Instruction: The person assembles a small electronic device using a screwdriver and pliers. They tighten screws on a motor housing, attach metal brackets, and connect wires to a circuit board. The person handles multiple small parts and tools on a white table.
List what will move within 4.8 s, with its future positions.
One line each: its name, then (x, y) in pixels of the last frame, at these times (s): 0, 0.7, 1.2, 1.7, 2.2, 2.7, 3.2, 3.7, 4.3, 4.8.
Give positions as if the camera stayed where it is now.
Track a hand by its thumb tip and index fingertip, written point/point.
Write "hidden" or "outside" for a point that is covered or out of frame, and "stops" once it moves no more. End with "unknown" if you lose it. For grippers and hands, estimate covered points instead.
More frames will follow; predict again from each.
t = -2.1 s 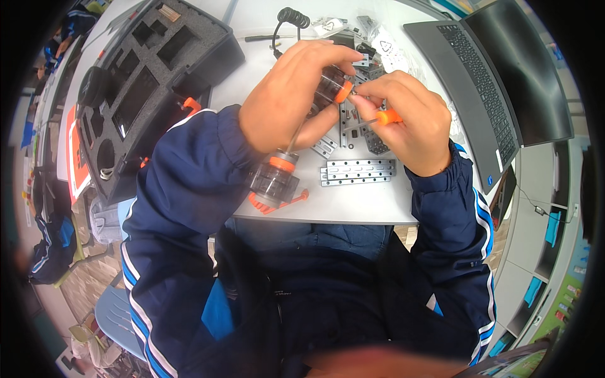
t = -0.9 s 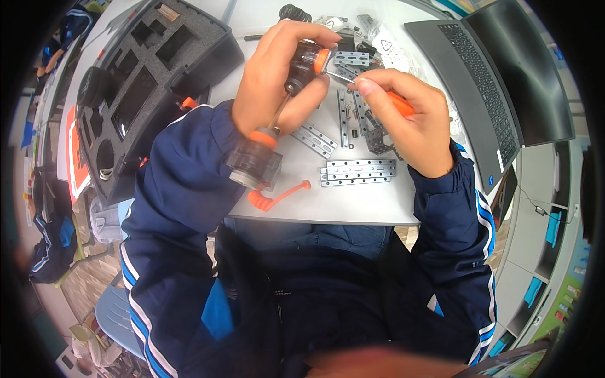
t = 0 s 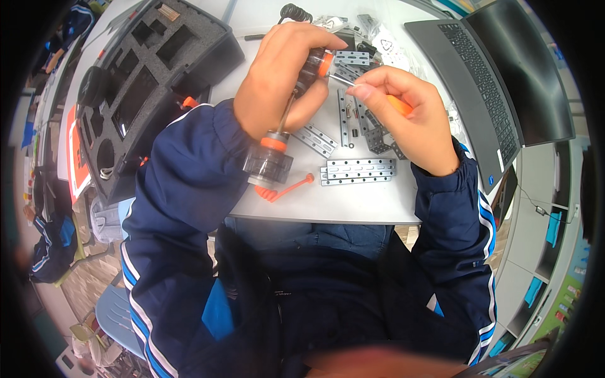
orange-handled screwdriver: (380, 97) (352, 91) (365, 101) (370, 107) (358, 91) (368, 96) (377, 97) (370, 92) stops
left hand: (314, 75)/(338, 43) (312, 81)/(337, 57) (307, 71)/(340, 52) stops
right hand: (357, 89)/(351, 93) (348, 104)/(349, 89) (349, 97)/(351, 95) (364, 86)/(352, 115) (358, 100)/(360, 81) (354, 89)/(352, 90) (358, 96)/(360, 97) (353, 91)/(365, 80) (358, 92)/(363, 79) (360, 86)/(371, 78)

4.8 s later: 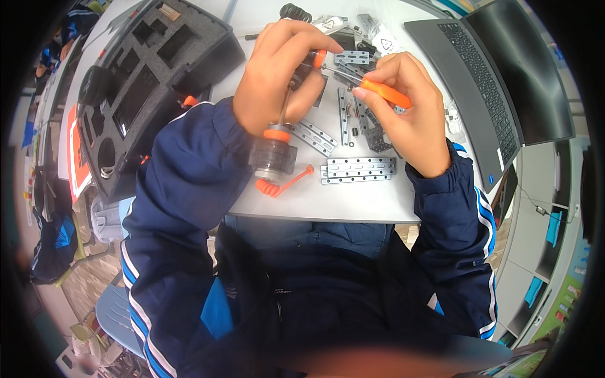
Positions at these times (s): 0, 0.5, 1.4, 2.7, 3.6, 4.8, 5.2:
orange-handled screwdriver: (373, 88) (388, 91) (375, 107) (375, 93) (374, 92) (400, 95) (408, 83)
left hand: (308, 69)/(337, 49) (307, 67)/(335, 40) (313, 78)/(342, 53) (310, 72)/(342, 47) (309, 69)/(339, 44) (310, 67)/(337, 40) (325, 82)/(347, 51)
right hand: (361, 85)/(372, 77) (368, 80)/(365, 81) (367, 83)/(354, 113) (358, 92)/(368, 85) (363, 94)/(344, 71) (381, 86)/(363, 73) (366, 83)/(365, 61)

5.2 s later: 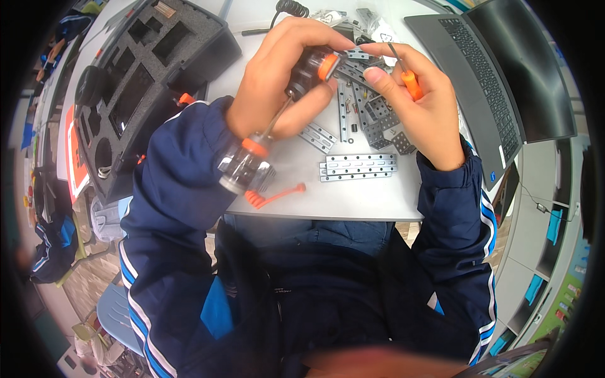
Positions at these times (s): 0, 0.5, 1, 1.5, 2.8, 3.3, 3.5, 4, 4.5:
two-motor assembly joined by a shaft: (281, 112) (282, 126) (290, 124) (291, 121) (265, 100) (264, 97) (266, 101) (284, 115) (354, 35)
orange-handled screwdriver: (408, 78) (397, 94) (404, 84) (403, 78) (416, 65) (429, 63) (414, 80) (395, 99) (450, 73)
small dark metal bracket: (344, 68) (351, 90) (356, 88) (360, 87) (377, 62) (381, 67) hidden hidden hidden
left hand: (323, 77)/(346, 45) (337, 105)/(363, 60) (329, 105)/(376, 59) (323, 107)/(376, 50) (301, 84)/(309, 7) (307, 82)/(304, 1) (309, 94)/(310, 2) (331, 113)/(331, 15) (335, 71)/(359, 45)
right hand: (366, 78)/(364, 55) (349, 99)/(355, 81) (361, 93)/(364, 84) (364, 90)/(365, 82) (388, 66)/(390, 56) (394, 54)/(397, 40) (368, 79)/(365, 49) (347, 105)/(334, 84) (432, 43)/(404, 34)

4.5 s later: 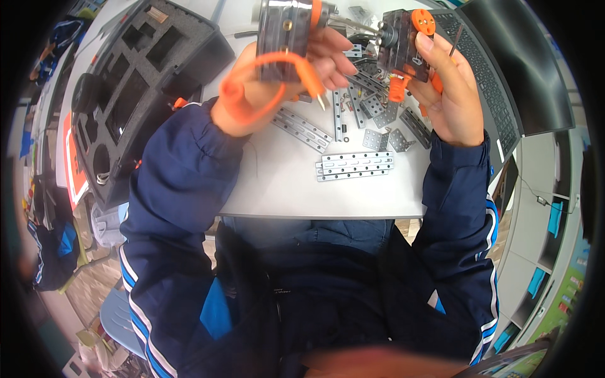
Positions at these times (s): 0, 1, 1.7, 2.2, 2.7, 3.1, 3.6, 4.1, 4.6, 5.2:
two-motor assembly joined by a shaft: (345, 33) (349, 41) (352, 42) (352, 53) (321, 51) (307, 42) (305, 37) (322, 46) (332, 48) (314, 43)
orange-handled screwdriver: (443, 68) (454, 60) (455, 62) (444, 58) (440, 57) (435, 58) (402, 38) (372, 74) (353, 76) (407, 48)
left hand: (327, 70)/(351, 43) (309, 45)/(337, 44) (311, 74)/(332, 28) (334, 115)/(362, 39) (340, 124)/(358, 41) (318, 79)/(314, 5) (298, 69)/(346, 44) (306, 70)/(324, 26) (302, 69)/(318, 35) (298, 66)/(312, 6)
right hand: (425, 38)/(397, 30) (429, 37)/(413, 20) (421, 49)/(409, 25) (416, 45)/(400, 23) (407, 37)/(397, 18) (400, 43)/(389, 24) (399, 46)/(380, 21) (371, 87)/(362, 62) (356, 88)/(351, 61) (411, 56)/(411, 43)

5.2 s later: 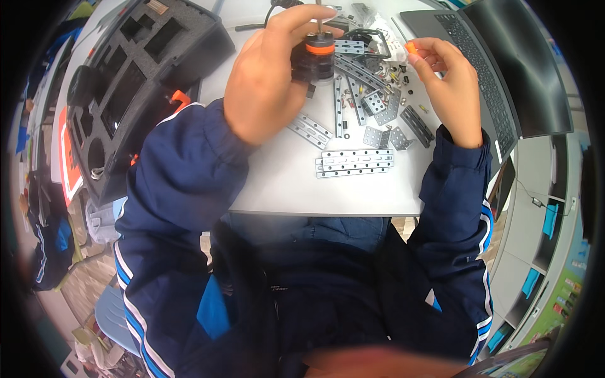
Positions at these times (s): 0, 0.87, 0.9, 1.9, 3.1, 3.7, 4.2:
two-motor assembly joined by a shaft: (319, 38) (274, 7) (273, 6) outside (145, 155) (228, 23) outside
orange-handled screwdriver: (410, 47) (420, 79) stops
black-handled screwdriver: (252, 27) hidden hidden hidden hidden outside (462, 9)
wide perforated silver beam: (354, 163) (354, 163) (354, 163) (349, 146) (355, 136) stops
left hand: (300, 61)/(319, 1) (300, 47)/outside (300, 46)/outside (282, 12)/outside (215, 209)/(130, 127) (165, 112)/outside (304, 23)/outside
right hand: (413, 55)/(413, 42) (447, 52)/(450, 44) (454, 53)/(455, 46) (341, 157)/(339, 147) (258, 25)/(260, 17) outside (459, 19)/(450, 7)

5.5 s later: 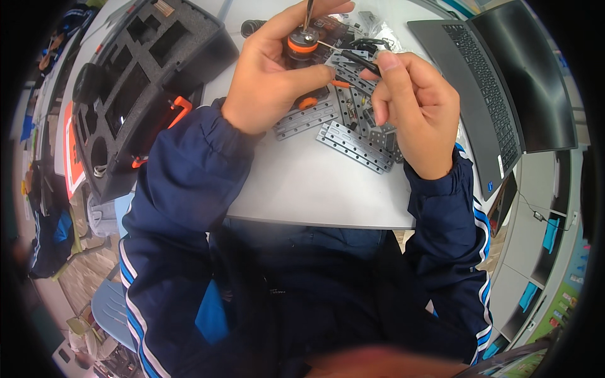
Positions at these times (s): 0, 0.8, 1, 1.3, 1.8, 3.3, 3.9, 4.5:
two-motor assembly joined by a shaft: (305, 30) (321, 36) (319, 34) (314, 35) (328, 39) (351, 45) (331, 28) (331, 31)
black-handled screwdriver: (359, 60) (357, 71) (359, 67) (360, 67) (361, 77) (359, 84) (360, 63) (373, 70)
left hand: (331, 72)/outside (329, 86)/(344, 29) (331, 82)/(343, 28) (337, 83)/(345, 17) (336, 90)/(355, 32) (343, 99)/(351, 40) (338, 80)/(335, 31) (335, 84)/(328, 35)
right hand: (377, 61)/(364, 76) (370, 74)/(345, 92) (365, 73)/(353, 70) (371, 76)/(370, 63) (368, 82)/(360, 116) (351, 90)/(353, 105) (357, 70)/(365, 65) (363, 76)/(370, 47)

